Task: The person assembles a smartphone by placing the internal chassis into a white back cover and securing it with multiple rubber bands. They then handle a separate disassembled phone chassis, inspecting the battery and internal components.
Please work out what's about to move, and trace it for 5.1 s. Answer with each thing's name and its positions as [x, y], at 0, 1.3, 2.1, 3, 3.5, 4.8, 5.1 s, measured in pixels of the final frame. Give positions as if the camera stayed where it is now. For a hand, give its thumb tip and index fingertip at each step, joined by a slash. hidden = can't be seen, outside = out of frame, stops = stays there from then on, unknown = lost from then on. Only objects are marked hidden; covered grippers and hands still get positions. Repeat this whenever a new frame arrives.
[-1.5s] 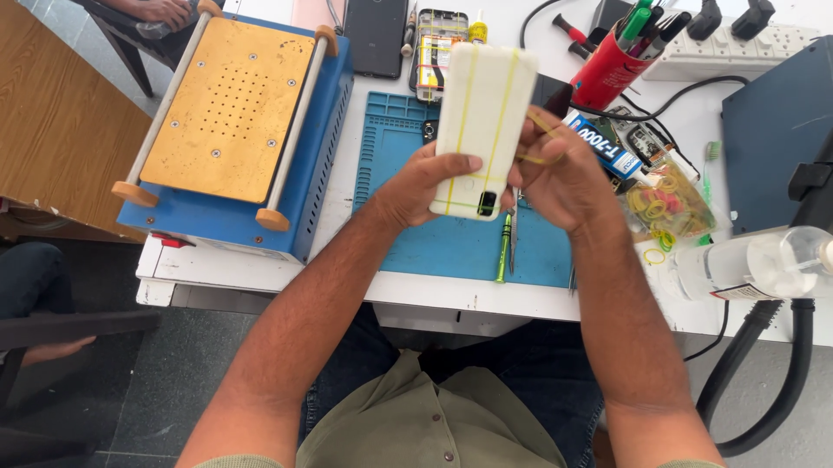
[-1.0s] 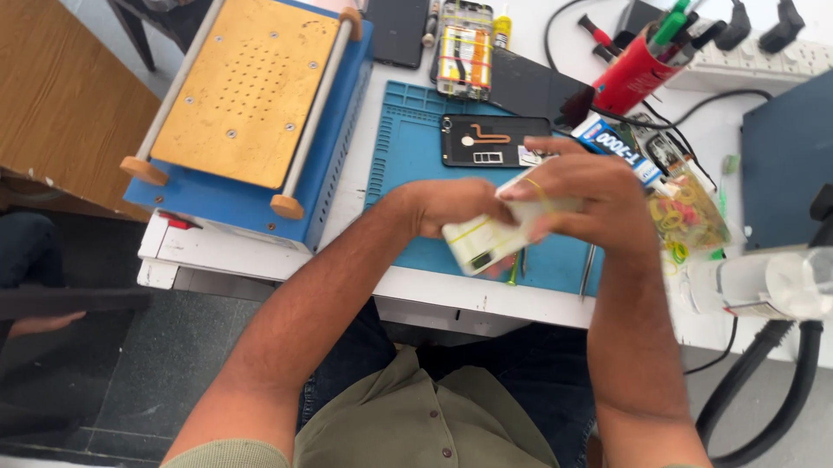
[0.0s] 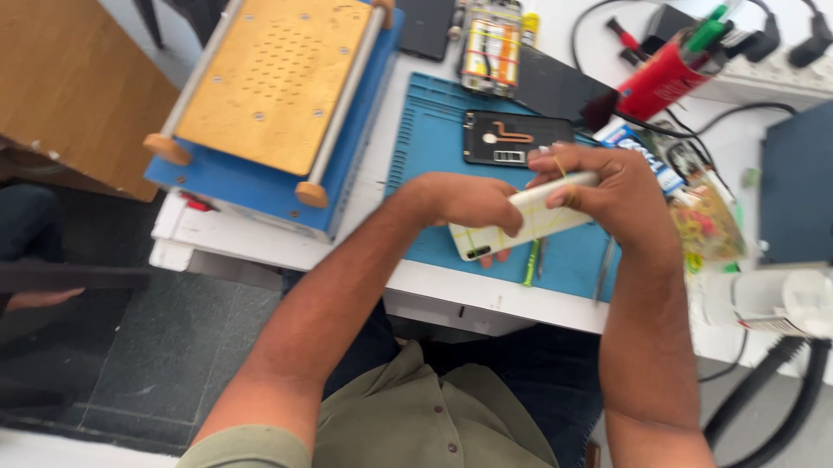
white smartphone: [521, 217] [556, 152] [538, 123] [507, 97] [518, 126] [525, 135] [527, 139]
yellow rubber band: [561, 172] [555, 153] [538, 126] [507, 99] [512, 141] [521, 151] [524, 154]
yellow rubber band: hidden hidden hidden [517, 198] [546, 168] [562, 148] [568, 144]
left hand: [512, 230]/[514, 222] [531, 130]/[577, 149] [495, 115]/[556, 121] [456, 67]/[533, 72] [519, 107]/[548, 114] [533, 122]/[560, 124] [530, 128]/[558, 132]
right hand: [549, 198]/[546, 163] [615, 115]/[626, 96] [578, 141]/[585, 135] [526, 204]/[527, 192] [555, 170]/[553, 162] [578, 138]/[567, 118] [580, 132]/[567, 124]

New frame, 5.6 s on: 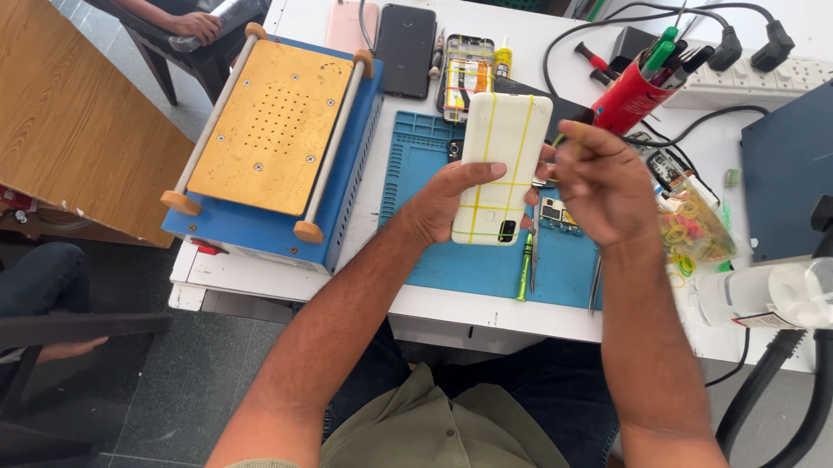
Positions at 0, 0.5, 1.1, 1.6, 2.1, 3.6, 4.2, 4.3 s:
white smartphone: [501, 168] [506, 244] [504, 214] [506, 170] [507, 225] [494, 169] stops
yellow rubber band: [557, 140] [536, 194] [542, 202] [570, 159] [527, 200] [497, 143] stops
left hand: [502, 164]/[545, 150] [520, 244]/[526, 258] [523, 195]/[540, 216] [513, 181]/[537, 175] [530, 204]/[535, 231] [458, 122]/[519, 132] [465, 140]/[516, 145] [462, 135]/[513, 141]
right hand: [589, 157]/[575, 123] [547, 234]/[520, 191] [569, 245]/[546, 208] [599, 180]/[542, 125] [532, 206]/[530, 178] [526, 156]/[534, 151] stops

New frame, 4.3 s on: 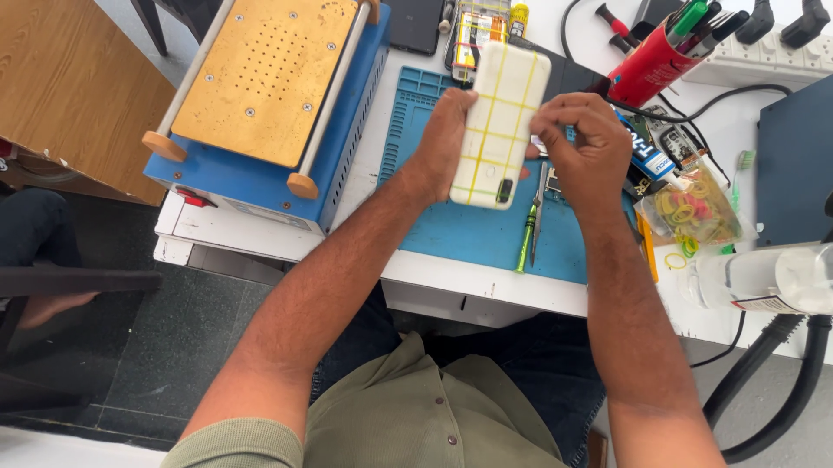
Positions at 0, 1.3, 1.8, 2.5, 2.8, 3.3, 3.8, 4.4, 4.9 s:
white smartphone: [500, 126] [500, 122] [498, 123] [502, 126] [504, 126] [499, 120] [494, 111] [496, 113] [517, 134]
yellow rubber band: [498, 135] [497, 131] [494, 134] [498, 138] [500, 138] [496, 131] [492, 124] [493, 126] [512, 149]
yellow rubber band: [506, 101] [504, 98] [503, 100] [507, 105] [509, 107] [503, 99] [497, 93] [498, 95] [522, 121]
left hand: [473, 91]/[527, 102] [470, 93]/[524, 98] [461, 90]/[525, 96] [467, 98]/[529, 103] [469, 98]/[530, 103] [466, 89]/[531, 88] [460, 89]/[524, 82] [465, 93]/[531, 89] [497, 94]/[547, 109]
right hand: [539, 122]/[545, 117] [562, 120]/[568, 114] [561, 128]/[566, 122] [564, 128]/[573, 124] [565, 126]/[571, 123] [565, 124]/[574, 122] [556, 123]/[560, 121] [559, 121]/[564, 119] [569, 102]/[574, 105]

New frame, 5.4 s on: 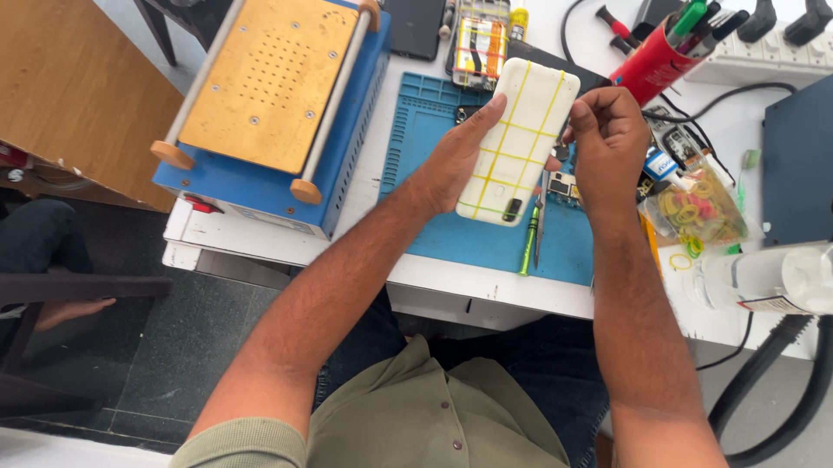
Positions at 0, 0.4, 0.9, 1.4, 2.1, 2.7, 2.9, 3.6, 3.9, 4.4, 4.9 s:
white smartphone: [517, 142] [501, 134] [515, 147] [509, 199] [522, 139] [504, 202] [499, 216] [510, 181] [509, 178] [517, 173] [513, 165]
yellow rubber band: [513, 156] [497, 146] hidden hidden hidden hidden hidden hidden hidden hidden hidden
yellow rubber band: [525, 129] [508, 116] hidden hidden hidden hidden hidden hidden hidden hidden hidden
red rubber band: [553, 128] [558, 129] [586, 109] [594, 108] [606, 106] [546, 175] [543, 197] [547, 149] [545, 142] [544, 135] [535, 125]
left hand: [498, 95]/[548, 108] [480, 93]/[537, 110] [511, 138]/[550, 118] [526, 184]/[545, 197] [514, 120]/[554, 113] [520, 189]/[533, 194] [523, 200]/[529, 212] [518, 125]/[552, 161] [513, 114]/[553, 149] [514, 123]/[559, 152] [500, 114]/[556, 135]
right hand: [575, 98]/[578, 103] [582, 126]/[566, 121] [606, 117]/[605, 92] [561, 172]/[538, 135] [706, 97]/[656, 69] [551, 155]/[538, 147] [533, 171]/[528, 160] [557, 131]/[557, 109] [553, 134]/[560, 102] [561, 124]/[568, 93] [577, 140]/[561, 90]

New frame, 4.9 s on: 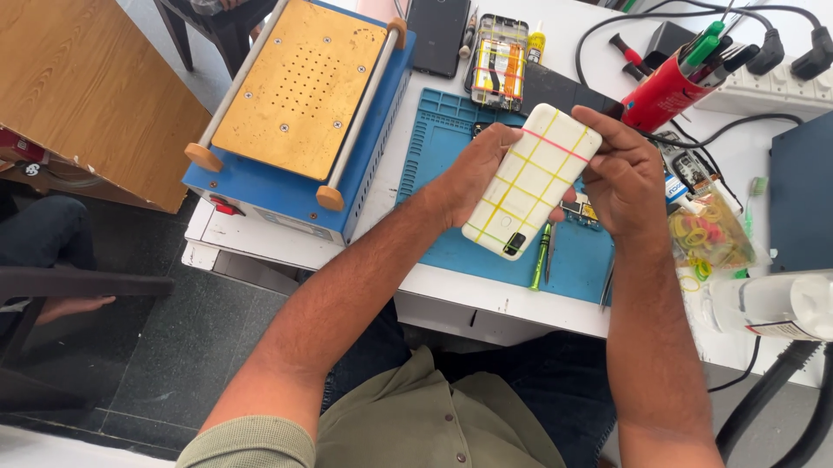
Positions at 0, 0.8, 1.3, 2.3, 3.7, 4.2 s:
white smartphone: [531, 182] [531, 179] [527, 172] [525, 171] [527, 201] [564, 150]
red rubber band: [554, 144] [552, 141] [551, 131] [548, 131] hidden [611, 149]
left hand: [521, 133]/[574, 155] [522, 112]/[574, 142] [512, 106]/[573, 139] [511, 108]/[564, 138] [526, 118]/[571, 183] [498, 94]/[551, 119]
right hand: [595, 161]/[581, 112] [587, 148]/[579, 110] [581, 139]/[587, 100] [579, 138]/[581, 107] [578, 141]/[573, 133] [662, 111]/[621, 105]

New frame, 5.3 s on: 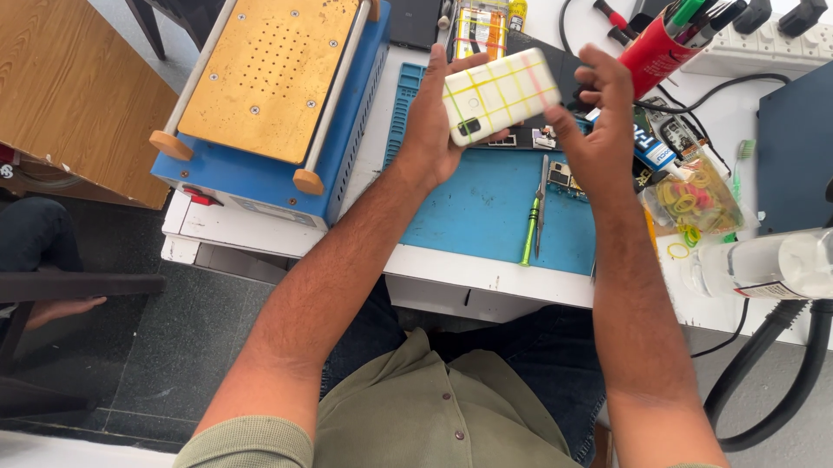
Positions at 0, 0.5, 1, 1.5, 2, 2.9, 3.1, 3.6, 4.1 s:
white smartphone: [501, 96] [507, 126] [533, 105] [506, 96] [568, 69] [584, 69] [581, 60] [587, 57] [618, 64]
red rubber band: [534, 82] [536, 119] [538, 153] [550, 131] [565, 104] [581, 125] [579, 121] [586, 121] [601, 101]
left hand: [435, 50]/[493, 55] [459, 59]/[516, 87] [503, 87]/[506, 73] [477, 71]/[479, 62] [503, 179]/[504, 160] [437, 239]/[436, 222] [436, 236]/[434, 219] [438, 236]/[436, 220] [441, 241]/[440, 223]
right hand: [543, 113]/[587, 51] [514, 173]/[522, 88] [570, 98]/[552, 101] [511, 144]/[542, 67] [565, 118]/[564, 53] [623, 98]/[565, 64] [623, 90]/[566, 50] [630, 89]/[570, 47] [623, 79]/[608, 48]

